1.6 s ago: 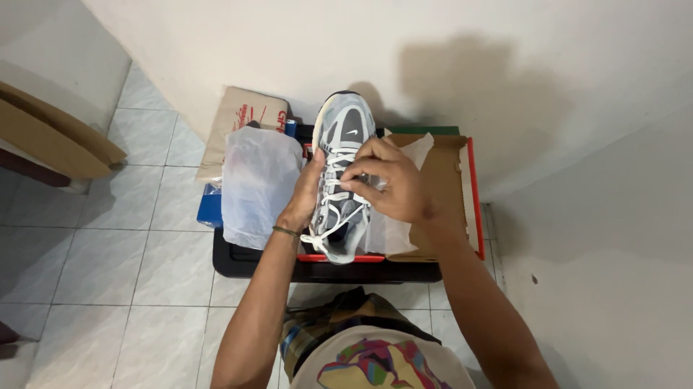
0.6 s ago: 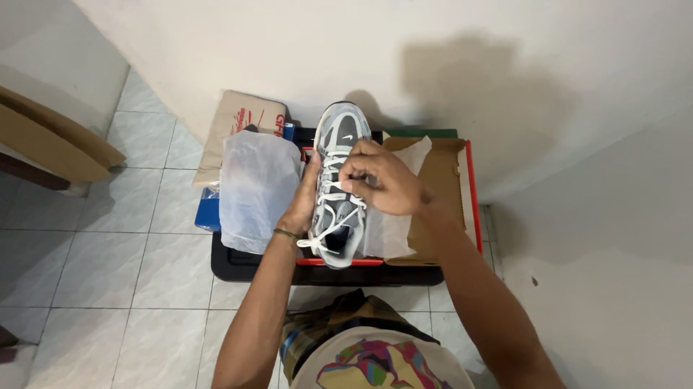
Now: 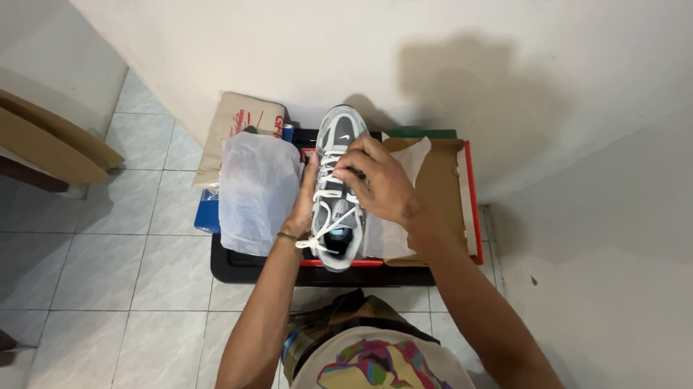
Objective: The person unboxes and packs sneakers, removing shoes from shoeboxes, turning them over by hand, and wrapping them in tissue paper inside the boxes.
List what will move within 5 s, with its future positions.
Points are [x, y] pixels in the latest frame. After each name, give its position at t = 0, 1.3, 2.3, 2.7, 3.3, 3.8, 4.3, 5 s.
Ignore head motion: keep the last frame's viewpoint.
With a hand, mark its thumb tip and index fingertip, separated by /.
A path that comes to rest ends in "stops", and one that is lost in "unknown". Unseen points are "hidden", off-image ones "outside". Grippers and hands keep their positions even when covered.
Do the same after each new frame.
grey Nike sneaker: [340, 187] [333, 183] [331, 179] [330, 179] [397, 168] [359, 192] [355, 200] [352, 214]
second grey Nike sneaker: hidden hidden hidden hidden [326, 216] [319, 197] [316, 197] [320, 201]
small translucent tissue sheet: [393, 211] [393, 211] [393, 211] [393, 211] [393, 211] [393, 211] [393, 211] [359, 185]
left hand: [313, 157]/[345, 161] [308, 152]/[343, 159] [302, 150]/[337, 151] [300, 152]/[338, 152] [345, 184]/[345, 183] [326, 222]/[313, 190] [322, 217]/[305, 190] [329, 217]/[312, 203]
right hand: [339, 173]/[341, 166] [360, 184]/[359, 177] [349, 203]/[355, 188] [359, 183]/[360, 171] [420, 160]/[398, 156] [368, 187]/[364, 184] [344, 197]/[380, 188] [356, 207]/[373, 182]

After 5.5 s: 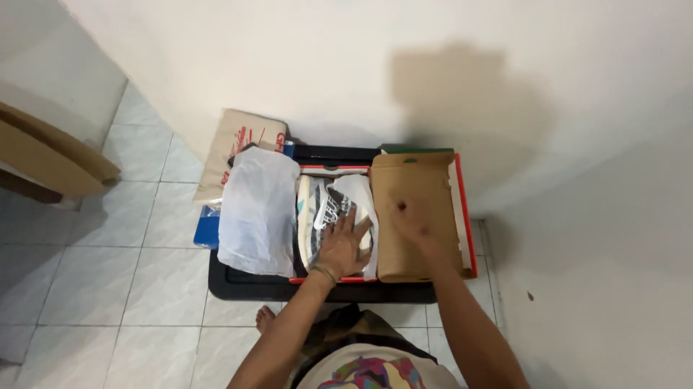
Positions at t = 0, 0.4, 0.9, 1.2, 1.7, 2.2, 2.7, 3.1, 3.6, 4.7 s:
red Nike shoebox: [351, 224] [351, 224] [351, 224] [351, 224] [351, 224] [349, 218] [343, 212] [335, 221] [345, 221] [338, 221]
large translucent tissue sheet: [259, 212] [259, 212] [270, 219] [334, 217] [334, 217] [328, 216] [320, 220] [320, 220] [320, 220] hidden
black Nike socks: [241, 153] [241, 153] [241, 153] [241, 153] [241, 153] [241, 153] [241, 153] [234, 165] [326, 208] hidden
left hand: [367, 253]/[367, 219] [334, 225]/[333, 217] [272, 190]/[246, 189] [355, 183]/[361, 182] [367, 230]/[367, 197] [366, 236]/[364, 204] [306, 182]/[300, 160] [273, 182]/[268, 164] [340, 188]/[335, 167] [314, 217]/[303, 215]
right hand: [388, 210]/[392, 211] [355, 228]/[353, 226] [345, 224]/[347, 200] [383, 179]/[364, 189] [373, 212]/[377, 200] [437, 203]/[462, 194] [432, 188]/[454, 183] [409, 176]/[414, 149] [409, 177]/[422, 152] [322, 230]/[347, 198]

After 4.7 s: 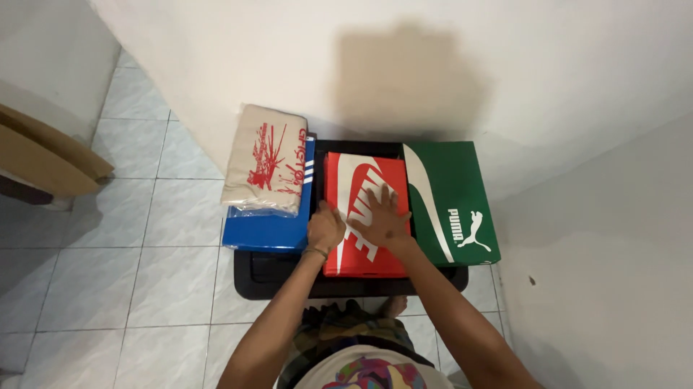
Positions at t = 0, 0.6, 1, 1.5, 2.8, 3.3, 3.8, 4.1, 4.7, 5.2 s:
red Nike shoebox: [365, 215] [383, 271] stops
green Puma shoebox: [449, 202] [449, 202] [449, 202] [442, 196] [373, 183] [355, 191] [372, 200] stops
white outer tissue sheet: hidden hidden hidden hidden hidden hidden [354, 190] [354, 190] [362, 189] [263, 189]
left hand: [337, 211]/[324, 208] [335, 205]/[322, 194] [347, 213]/[333, 188] [417, 222]/[403, 195] [332, 187]/[316, 169] [329, 174]/[310, 152] [456, 225]/[457, 215] [388, 199]/[382, 189] [375, 141]/[371, 149] [179, 140]/[159, 136]
right hand: [348, 224]/[371, 191] [347, 228]/[366, 196] [381, 212]/[397, 186] [456, 205]/[461, 212] [404, 187]/[382, 189] [416, 171]/[403, 176] [488, 183]/[497, 168] [462, 184]/[489, 175] [422, 162]/[419, 153] [372, 187]/[372, 183]

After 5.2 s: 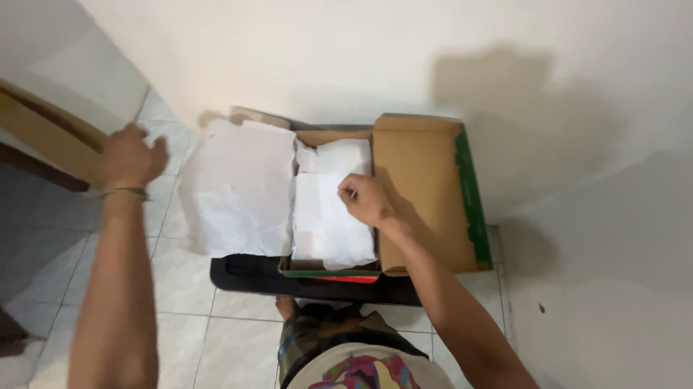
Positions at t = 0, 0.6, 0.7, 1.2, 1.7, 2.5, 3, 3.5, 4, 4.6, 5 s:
white inner tissue sheet: [335, 205] [329, 208] [328, 209] [335, 203] [344, 241] [326, 254] [327, 276] [314, 264] stops
white crumpled tissue sheet: hidden hidden hidden hidden [376, 209] [388, 203] [361, 176] stops
white rectangular tissue sheet: hidden hidden hidden hidden [326, 182] [326, 182] [332, 155] [299, 94] [320, 97] [286, 99] [286, 99]
white Puma sneaker: hidden hidden hidden hidden hidden hidden [344, 194] [344, 194] [351, 209] [349, 198] [350, 199]
left hand: [162, 139]/[146, 134] [305, 207]/[302, 171] [303, 203]/[300, 175] [314, 191]/[311, 177] [323, 258]/[322, 252] [325, 239]/[331, 188] [305, 156]/[309, 149] [313, 153]/[316, 131] [326, 145]/[326, 120] [322, 171]/[317, 154] [344, 178]/[343, 169]
right hand: [338, 192]/[341, 189] [336, 209]/[340, 191] [333, 208]/[341, 190] [341, 235]/[335, 214] [444, 193]/[450, 175] [406, 182]/[422, 167] [331, 235]/[331, 257] [344, 205]/[347, 189] [331, 198]/[326, 181] [350, 192]/[355, 178] [348, 185]/[350, 176]

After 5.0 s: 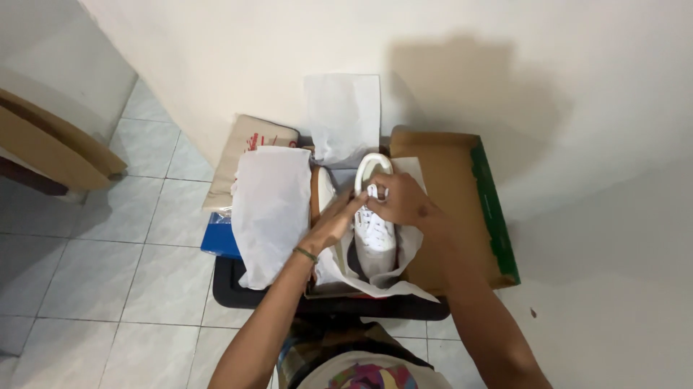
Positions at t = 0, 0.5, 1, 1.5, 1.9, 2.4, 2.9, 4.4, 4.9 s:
white Puma sneaker: [375, 217] [370, 217] [358, 183] [372, 173] [373, 170] [371, 170] [368, 177] [361, 182] [376, 199]
left hand: [364, 195]/[359, 184] [353, 184]/[356, 176] [328, 139]/[348, 150] [368, 192]/[332, 131] [365, 192]/[331, 130] [362, 202]/[326, 128] [370, 214]/[325, 138] [391, 224]/[321, 130] [391, 237]/[364, 143]
right hand: [369, 202]/[370, 192] [358, 192]/[362, 186] [355, 243]/[368, 161] [380, 230]/[383, 163] [391, 229]/[388, 161] [404, 223]/[384, 166] [391, 221]/[386, 164] [369, 226]/[384, 163] [410, 172]/[403, 154]

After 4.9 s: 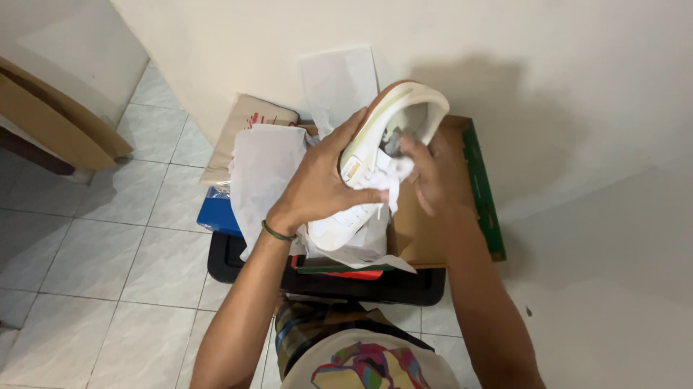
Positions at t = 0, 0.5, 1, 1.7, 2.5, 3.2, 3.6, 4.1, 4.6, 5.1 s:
white inner tissue sheet: [353, 254] [353, 254] [353, 254] [353, 254] [351, 249] [340, 284] stops
white crumpled tissue sheet: [381, 205] [381, 205] [381, 205] [387, 193] [423, 186] stops
white Puma sneaker: [374, 164] [378, 143] [326, 119] [307, 140] [312, 134] [322, 153] [330, 148] [329, 151] [338, 150] [333, 157]
left hand: [386, 201]/[363, 109] [314, 177]/[296, 107] [306, 119]/[311, 106] [261, 123]/[335, 109] [274, 104]/[335, 104] [287, 125]/[345, 125] [307, 130]/[335, 126] [307, 133]/[344, 125] [313, 137]/[345, 130] [302, 134]/[357, 131]
right hand: [409, 144]/[403, 129] [447, 113]/[419, 107] [398, 132]/[422, 114] [381, 188]/[376, 191] [357, 245]/[348, 234] [384, 181]/[381, 173] [352, 202]/[356, 175] [371, 202]/[355, 203] [361, 199]/[362, 180] [363, 192]/[369, 176]

